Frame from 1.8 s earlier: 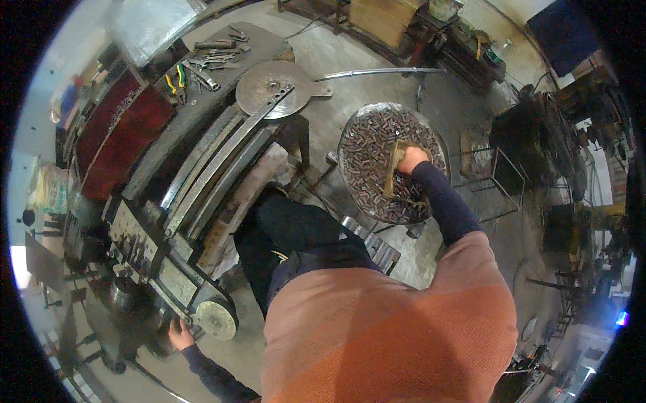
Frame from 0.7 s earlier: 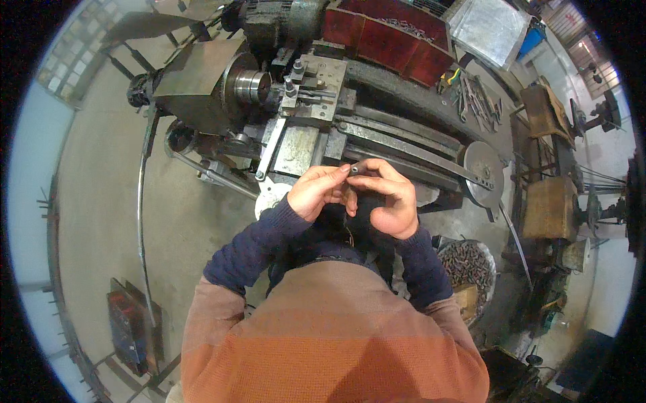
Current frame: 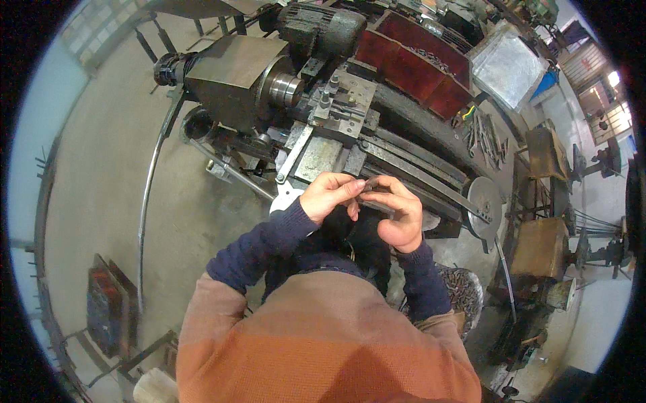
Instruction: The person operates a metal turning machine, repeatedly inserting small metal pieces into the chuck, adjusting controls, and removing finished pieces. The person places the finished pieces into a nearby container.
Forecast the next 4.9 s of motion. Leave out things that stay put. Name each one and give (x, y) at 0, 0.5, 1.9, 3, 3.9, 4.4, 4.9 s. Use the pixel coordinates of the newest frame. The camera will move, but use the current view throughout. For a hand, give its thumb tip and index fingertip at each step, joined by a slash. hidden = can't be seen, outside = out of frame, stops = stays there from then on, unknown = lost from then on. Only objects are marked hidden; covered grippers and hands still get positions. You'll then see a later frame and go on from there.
long curved steel clamping lever: (147, 186) (147, 186) (147, 186) (151, 170) (124, 166) stops
steel carriage feed lever with large gray disc: (506, 274) (506, 274) (506, 274) hidden hidden hidden (500, 262)
small hollow metal cylinder: (367, 185) (356, 196) (346, 181) (303, 99) hidden hidden hidden
left hand: (359, 181)/(362, 198) (349, 181)/(348, 201) (342, 176)/(343, 185) (155, 215)/(142, 206) (191, 160)/(186, 159) (202, 170)/(199, 167) (215, 144)/(208, 145)
right hand: (378, 223)/(367, 195) (370, 230)/(360, 205) (355, 215)/(342, 188) (311, 107)/(311, 101) (328, 108)/(317, 84) (495, 221)/(496, 210) (497, 275)/(501, 278)

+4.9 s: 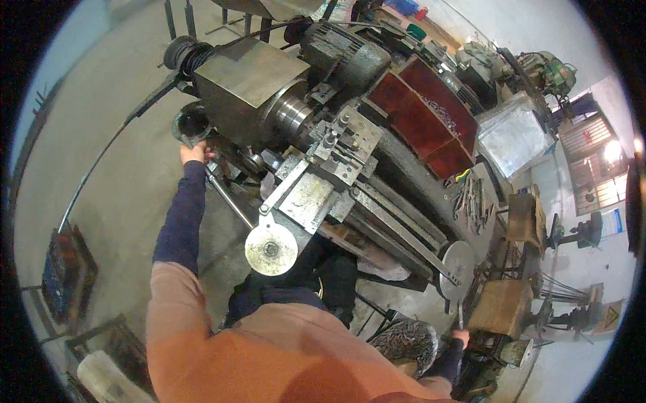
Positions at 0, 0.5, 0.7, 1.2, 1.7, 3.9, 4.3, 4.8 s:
steel cross-slide lever with bright disc: (224, 193) (224, 196) (221, 197) (222, 190) (213, 184) stops
steel carriage feed lever with large gray disc: (461, 322) (445, 330) (446, 326) (472, 326) (461, 343) stops
left hand: (206, 145)/(198, 143) (201, 145)/(193, 144) (196, 148)/(189, 147) (200, 143)/(197, 146) (186, 157)/(178, 150) (315, 202)/(314, 210) (311, 207)/(320, 222) (318, 216)/(314, 225)
right hand: (455, 331)/(459, 334) (435, 342)/(439, 346) (435, 338)/(440, 343) (464, 320)/(469, 323) (441, 333)/(457, 330) (327, 242)/(322, 224) (327, 255)/(320, 224) (329, 248)/(323, 224)

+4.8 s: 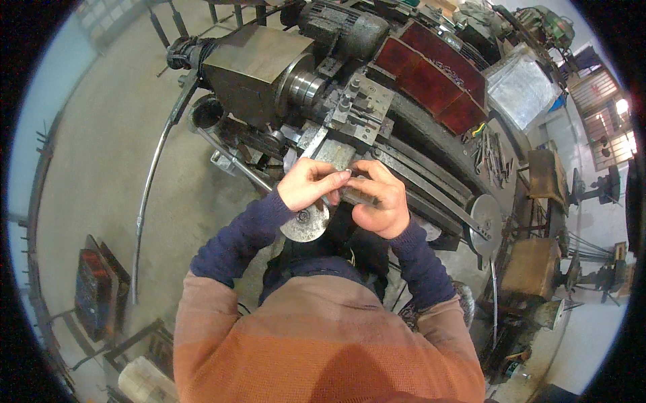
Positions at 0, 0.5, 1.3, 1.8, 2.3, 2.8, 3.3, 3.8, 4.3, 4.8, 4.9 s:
long curved steel clamping lever: (148, 181) (148, 181) (148, 181) (152, 167) (120, 153) (130, 147) stops
steel cross-slide lever with bright disc: (237, 164) (237, 164) (237, 164) (237, 164) (237, 164) (237, 164) (237, 164) (244, 169) (241, 168) (219, 213) (221, 211)
steel carriage feed lever with large gray disc: (496, 297) (496, 297) (496, 297) (496, 297) (496, 297) (496, 297) (493, 289) (475, 306) (495, 296) (478, 303) (476, 303)
sliding steel tool carriage: (360, 109) (360, 109) (360, 109) (360, 109) (360, 109) (360, 109) (352, 121) (344, 115) (347, 115) (343, 127) (344, 128)
small hollow metal cylinder: (349, 175) (339, 175) (327, 110) (320, 100) (326, 101) hidden hidden hidden hidden hidden hidden
left hand: (345, 175)/(342, 186) (336, 170)/(333, 182) (246, 122)/(251, 124) (154, 197)/(150, 197) (113, 174)/(111, 169) (218, 160)/(212, 156) (204, 155)/(197, 150) (212, 140)/(212, 140) (211, 142)/(210, 144) (178, 206)/(181, 209) (179, 203)/(181, 205)
right hand: (360, 205)/(351, 181) (353, 207)/(340, 186) (332, 118)/(326, 107) (325, 109)/(326, 103) (330, 110)/(327, 103) (429, 165)/(432, 146) (488, 290)/(495, 284) (468, 308)/(473, 309) (488, 294)/(493, 297) (471, 306)/(474, 312) (468, 308)/(472, 314)

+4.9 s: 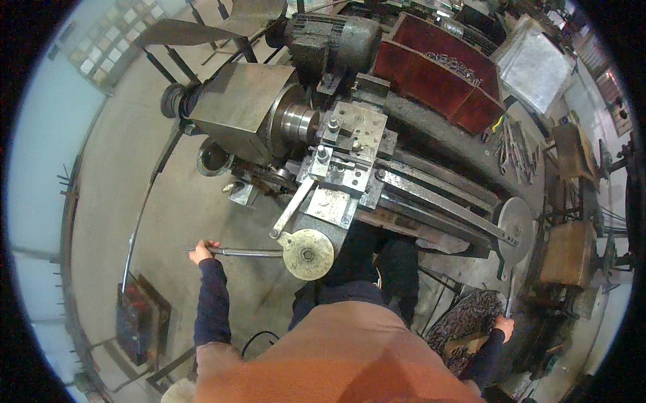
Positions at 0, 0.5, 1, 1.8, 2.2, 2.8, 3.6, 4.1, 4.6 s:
long curved steel clamping lever: (144, 205) (144, 205) (144, 205) (144, 205) (144, 205) (151, 227) (168, 214) (182, 172) (182, 172)
steel carriage feed lever with large gray disc: (507, 314) (506, 308) (542, 276) (554, 307) stops
left hand: (202, 240)/(205, 242) (201, 235)/(203, 236) (183, 220)/(177, 219) (245, 187)/(241, 186) (224, 187)/(221, 184) (157, 228)/(162, 238) (163, 239)/(166, 245) (187, 213)/(180, 204) (251, 175)/(252, 160)
right hand: (502, 316)/(506, 322) (499, 307)/(506, 309) (538, 270)/(543, 271) (504, 286)/(509, 279) (464, 171)/(461, 148) (322, 125)/(325, 120) (359, 98)/(363, 95) (500, 143)/(503, 117) (493, 345)/(501, 333)

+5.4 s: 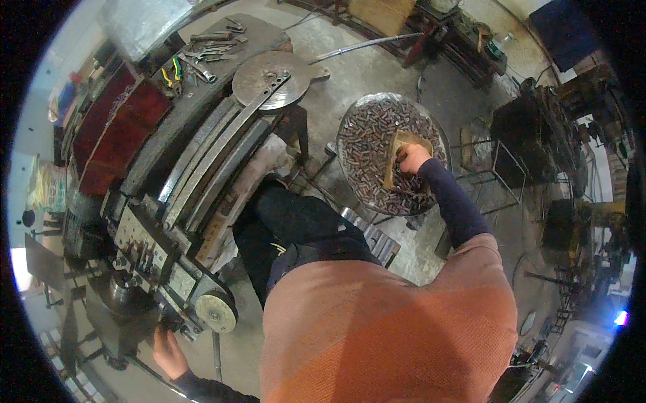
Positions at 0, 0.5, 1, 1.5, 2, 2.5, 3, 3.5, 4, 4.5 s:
small hollow metal cylinder: hidden hidden hidden hidden hidden hidden hidden (179, 273) (178, 269) (191, 268)
left hand: (167, 334)/(160, 327) (171, 332)/(163, 324) (173, 331)/(164, 323) (172, 332)/(165, 324) (174, 330)/(166, 322) (175, 329)/(166, 319) (174, 330)/(165, 317) (171, 280)/(192, 271) (174, 275)/(191, 270) (192, 272)/(199, 270)
right hand: (402, 165)/(400, 157) (406, 165)/(402, 155) (407, 165)/(403, 157) (405, 158)/(400, 149) (403, 157)/(402, 150) (402, 161)/(403, 152) (356, 154)/(336, 143) (216, 284)/(191, 271) (205, 276)/(179, 268) (222, 271)/(197, 273)

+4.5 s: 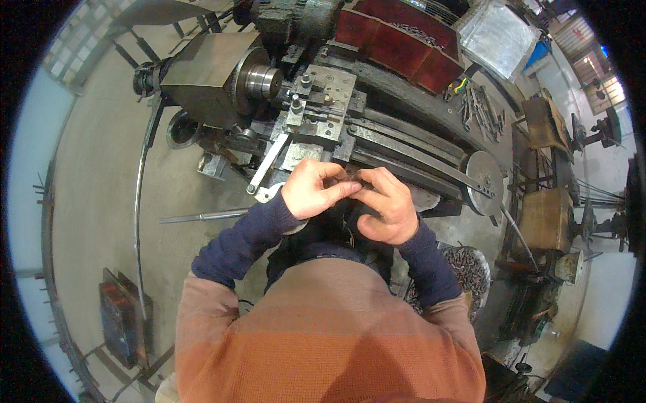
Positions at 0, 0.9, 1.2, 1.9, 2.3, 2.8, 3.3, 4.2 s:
small hollow metal cylinder: (355, 181) (356, 194) (355, 193) (350, 190) (345, 181) (337, 175) (325, 182) (287, 151)
left hand: (355, 185)/(348, 186) (351, 201)/(360, 192) (351, 201)/(358, 193) (347, 197)/(354, 189) (338, 188)/(344, 178) (330, 183)/(339, 177) (320, 191)/(324, 178) (274, 147)/(296, 167)
right hand: (366, 216)/(359, 192) (375, 223)/(353, 206) (388, 224)/(355, 208) (389, 223)/(354, 204) (387, 216)/(361, 192) (379, 211)/(354, 187) (351, 204)/(330, 191) (314, 173)/(291, 160)

